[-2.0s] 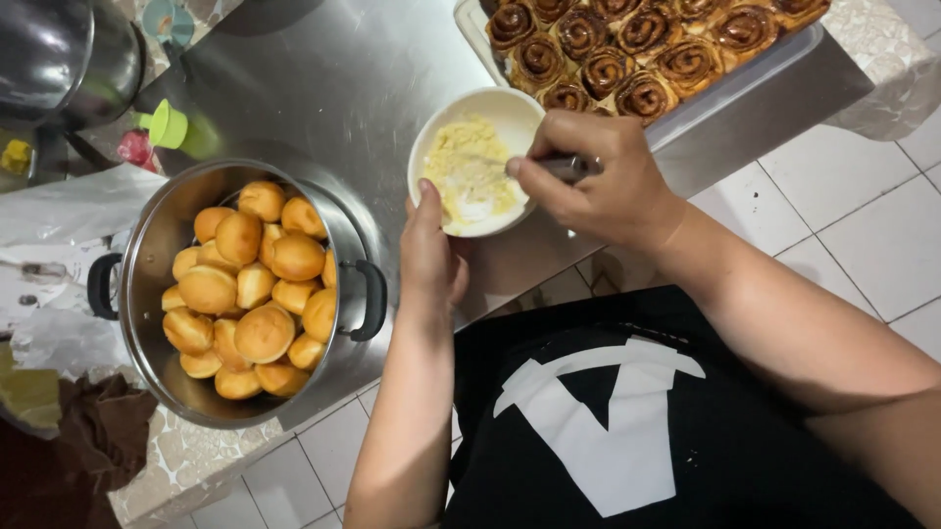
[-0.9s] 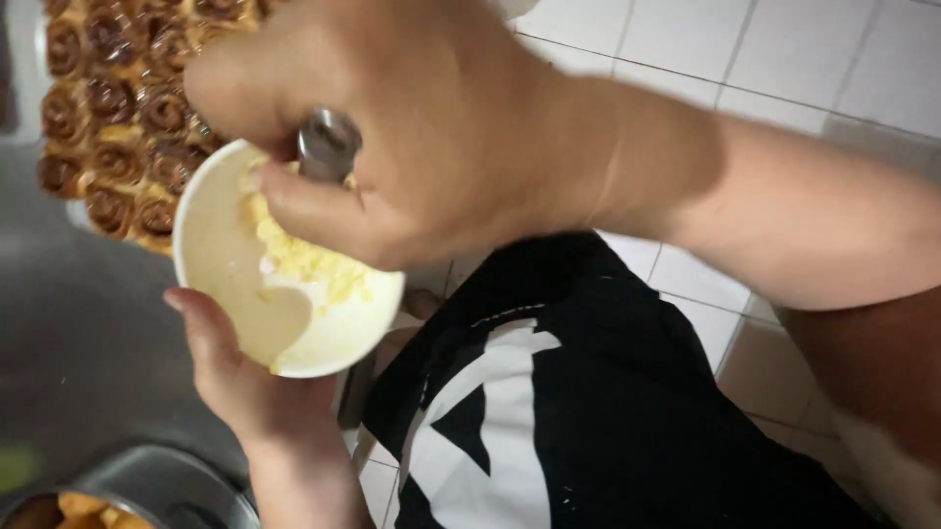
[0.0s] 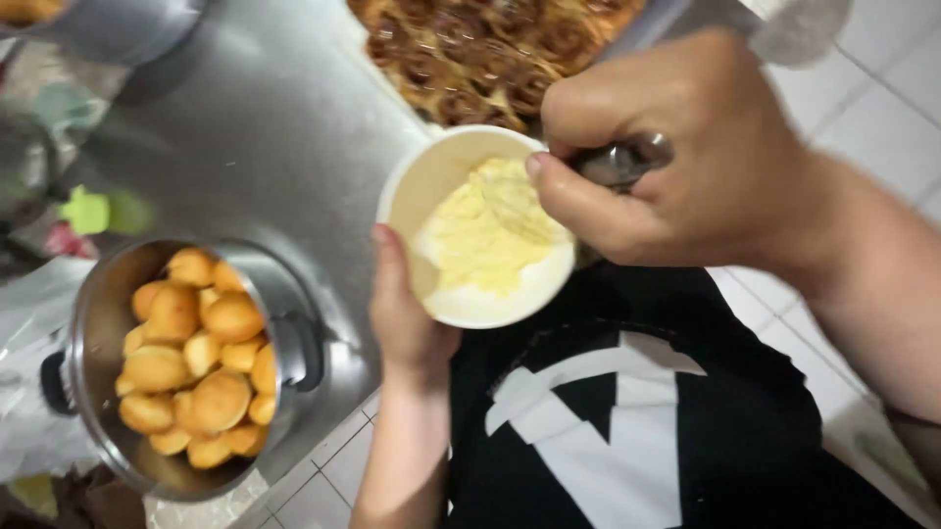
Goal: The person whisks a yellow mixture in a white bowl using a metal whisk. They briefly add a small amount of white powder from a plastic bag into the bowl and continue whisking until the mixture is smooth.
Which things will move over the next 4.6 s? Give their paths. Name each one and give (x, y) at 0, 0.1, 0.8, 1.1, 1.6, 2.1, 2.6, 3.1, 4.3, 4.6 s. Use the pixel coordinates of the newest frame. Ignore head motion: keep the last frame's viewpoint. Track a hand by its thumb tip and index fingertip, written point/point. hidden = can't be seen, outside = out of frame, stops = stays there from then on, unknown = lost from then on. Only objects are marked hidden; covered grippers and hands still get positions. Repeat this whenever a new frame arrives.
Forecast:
white bowl: (479, 226) (472, 225) (412, 258) (404, 248) (414, 254) (411, 251) (417, 249) (419, 252) (424, 266) (407, 265)
metal whisk: (566, 179) (520, 239) (465, 266) (455, 233) (451, 225) (439, 265) (449, 240) (446, 222) (436, 268) (419, 282)
left hand: (380, 228)/(438, 189) (375, 232)/(430, 196) (330, 268)/(366, 238) (331, 258)/(363, 236) (340, 255)/(371, 235) (350, 246)/(371, 225) (348, 247)/(372, 231) (346, 251)/(372, 236) (344, 263)/(377, 244) (328, 260)/(362, 240)
right hand: (533, 172)/(605, 192) (493, 216)/(543, 240) (461, 266)/(496, 274) (436, 241)/(467, 244) (427, 232)/(464, 229) (439, 258)/(456, 262) (434, 238)/(463, 246) (440, 227)/(471, 239) (425, 269)/(461, 279) (413, 263)/(443, 272)

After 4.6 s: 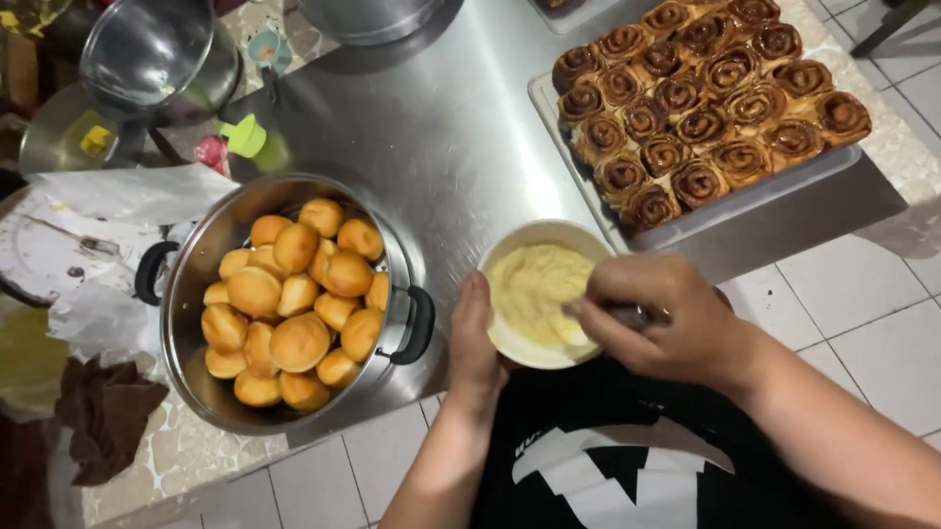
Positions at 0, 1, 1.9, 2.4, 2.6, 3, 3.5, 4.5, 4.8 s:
white bowl: (548, 292) (563, 289) (537, 252) stops
metal whisk: (581, 309) (595, 298) (595, 276) (605, 255) (584, 261) (602, 229) (624, 278) stops
plastic bag of white powder: (129, 198) (129, 198) (129, 198) (129, 198) (129, 198) (145, 181) (268, 66) (608, 214) (625, 196)
left hand: (476, 261)/(503, 257) (488, 262)/(509, 259) (471, 239)/(481, 233) (475, 280)/(448, 255) (332, 244)/(313, 222) (136, 217)/(121, 211) (183, 68)/(179, 64) (479, 221)/(484, 211) (486, 211)/(491, 201)
right hand: (582, 291)/(606, 309) (579, 282)/(602, 298) (586, 265)/(600, 277) (620, 247)/(634, 261) (607, 253)/(625, 273) (652, 230)/(656, 210) (601, 268)/(601, 235) (667, 266)/(685, 191) (687, 255)/(700, 218)

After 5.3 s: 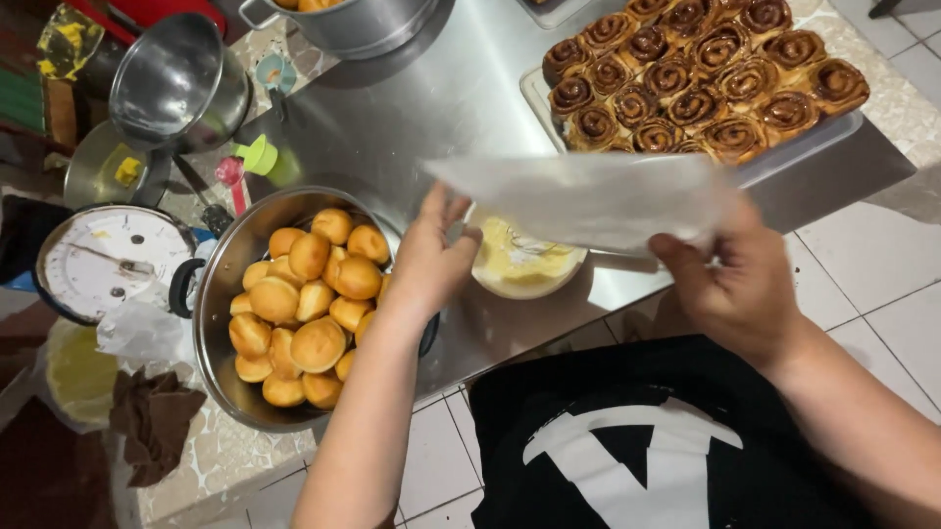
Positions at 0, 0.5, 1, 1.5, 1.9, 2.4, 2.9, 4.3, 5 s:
white bowl: (526, 247) (526, 247) (526, 247) (526, 247) (526, 247) (526, 247) (526, 247) (543, 226) (533, 244)
metal whisk: (581, 256) (581, 256) (581, 256) (581, 256) (565, 224) (568, 237) (547, 256) (601, 245) (545, 277)
plastic bag of white powder: (588, 198) (576, 217) (596, 200) (655, 129) (344, 173) (163, 199) (209, 217) stops
left hand: (477, 237)/(451, 186) (486, 244)/(453, 188) (494, 232)/(494, 210) (510, 70)/(520, 81) unknown
right hand: (663, 244)/(678, 198) (658, 246)/(665, 207) (667, 237)/(684, 186) (664, 245)/(612, 251) (610, 212)/(630, 178) (581, 232)/(596, 235) (569, 230)/(591, 244) (607, 215)/(633, 238) (599, 228)/(618, 248)

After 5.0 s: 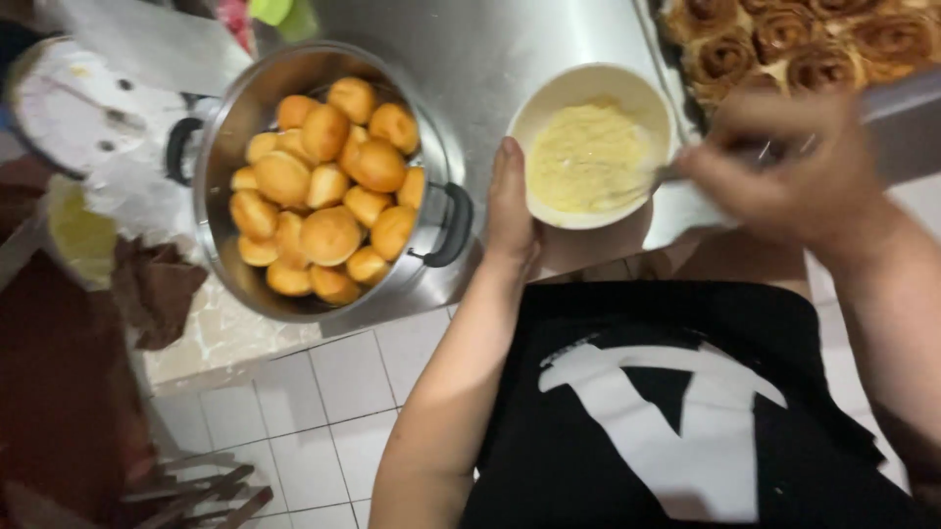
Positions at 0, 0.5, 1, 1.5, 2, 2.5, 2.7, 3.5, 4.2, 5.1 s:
white bowl: (591, 145) (595, 145) (604, 157) (608, 152) (606, 152) (607, 155) (612, 147) (615, 161) stops
metal whisk: (669, 173) (734, 137) (707, 122) (716, 152) (733, 117) (720, 137) (715, 135) (727, 128) (752, 142) (706, 121)
left hand: (512, 141)/(529, 128) (510, 141)/(553, 124) (512, 143)/(561, 124) (514, 143)/(556, 124) (515, 142)/(561, 122) (515, 142)/(557, 123) (518, 142)/(551, 123) (519, 146)/(566, 133) stops
right hand: (692, 132)/(710, 161) (683, 131)/(689, 162) (651, 134)/(688, 171) (664, 153)/(683, 185) (679, 134)/(705, 162) (680, 143)/(707, 180) (668, 156)/(687, 189) (673, 162)/(697, 199) (707, 148)/(727, 186) (646, 158)/(663, 169)

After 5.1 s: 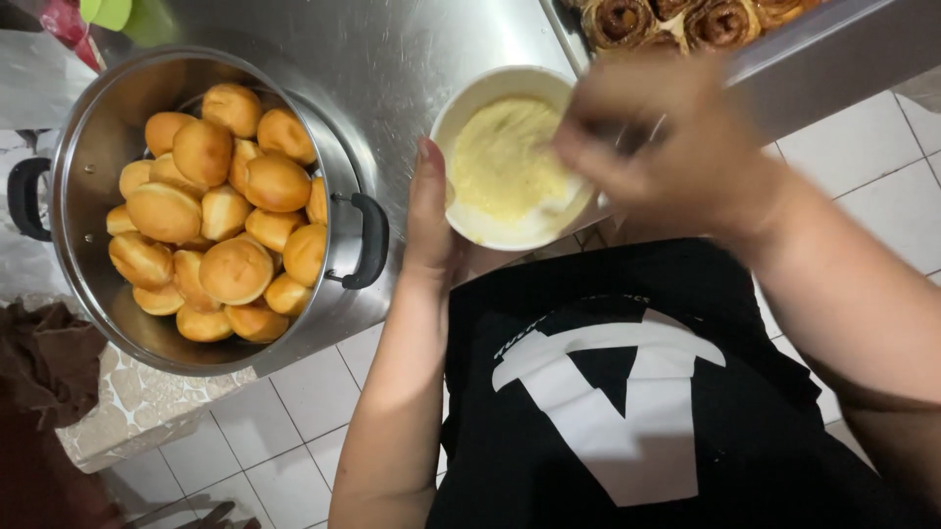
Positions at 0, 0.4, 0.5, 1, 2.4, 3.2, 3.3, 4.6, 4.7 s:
white bowl: (516, 157) (504, 150) (515, 150) (508, 151) (524, 236) (516, 230) (512, 226) (559, 241) (570, 252)
metal whisk: (570, 144) (560, 191) (620, 127) (582, 125) (626, 215) (648, 223) (640, 238) (676, 200) (654, 256)
left hand: (422, 143)/(477, 121) (417, 146)/(469, 118) (422, 147)/(461, 120) (417, 148)/(462, 119) (434, 240)/(478, 205) (415, 230)/(454, 190) (414, 228)/(452, 188) (454, 232)/(525, 195) (459, 226)/(535, 193)
right hand: (554, 146)/(574, 155) (563, 177)/(568, 184) (599, 113)/(609, 142) (580, 133)/(625, 170) (626, 238)/(660, 273) (679, 227)/(716, 237) (655, 239)/(706, 262) (640, 191)/(675, 212) (628, 237)/(663, 251)

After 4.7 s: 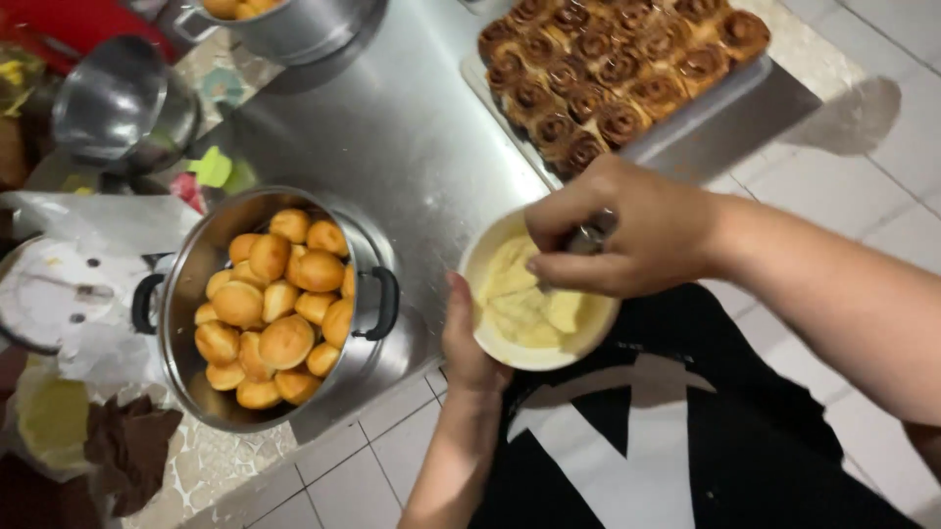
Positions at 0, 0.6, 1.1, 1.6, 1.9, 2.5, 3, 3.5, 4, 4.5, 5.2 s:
white bowl: (538, 287) (528, 262) (520, 228) (588, 147) (704, 92) (833, 75) (778, 101) (595, 62) (482, 84) (448, 95) (452, 102)
metal whisk: (566, 259) (597, 228) (582, 120) outside outside outside outside (704, 32) outside outside outside
left hand: (446, 274)/(506, 247) (442, 252)/(493, 226) (433, 198)/(485, 189) (502, 95)/(561, 118) (610, 25)/(662, 53) (714, 52)/(754, 51) (651, 88)/(676, 75) (485, 44)/(497, 36) (378, 82)/(434, 79) (351, 89)/(409, 90) (358, 92)/(412, 90)
right hand: (543, 247)/(572, 255) (580, 208)/(570, 225) (562, 119)/(616, 131) outside/(777, 14) outside outside outside (726, 53)/(737, 55) outside/(574, 19) outside/(545, 8) outside

